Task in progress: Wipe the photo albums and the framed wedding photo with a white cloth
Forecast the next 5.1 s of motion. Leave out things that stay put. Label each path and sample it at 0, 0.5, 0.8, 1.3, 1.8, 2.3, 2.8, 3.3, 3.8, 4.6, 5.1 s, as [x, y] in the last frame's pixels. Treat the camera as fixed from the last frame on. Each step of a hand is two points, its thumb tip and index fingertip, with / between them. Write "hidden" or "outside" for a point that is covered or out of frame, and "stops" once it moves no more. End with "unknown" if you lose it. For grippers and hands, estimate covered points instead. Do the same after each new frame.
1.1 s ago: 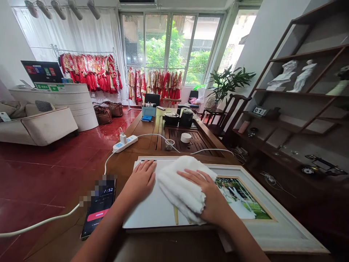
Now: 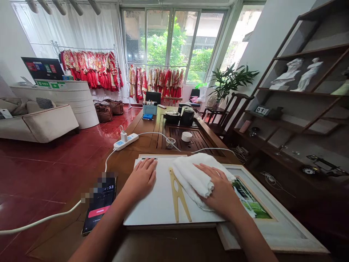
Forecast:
white folded cloth: [201, 179] [179, 190] [192, 180] [187, 181] [189, 182] [188, 182] [195, 180] [180, 187] [195, 180] [184, 185] [198, 179]
right hand: [198, 188]/[192, 166] [182, 219]/[167, 187] [192, 195]/[183, 171] [189, 201]/[177, 174] [190, 198]/[180, 174] [190, 204]/[178, 175] [194, 194]/[186, 170] [185, 216]/[170, 184] [194, 195]/[186, 170] [188, 205]/[176, 178] [196, 193]/[189, 168]

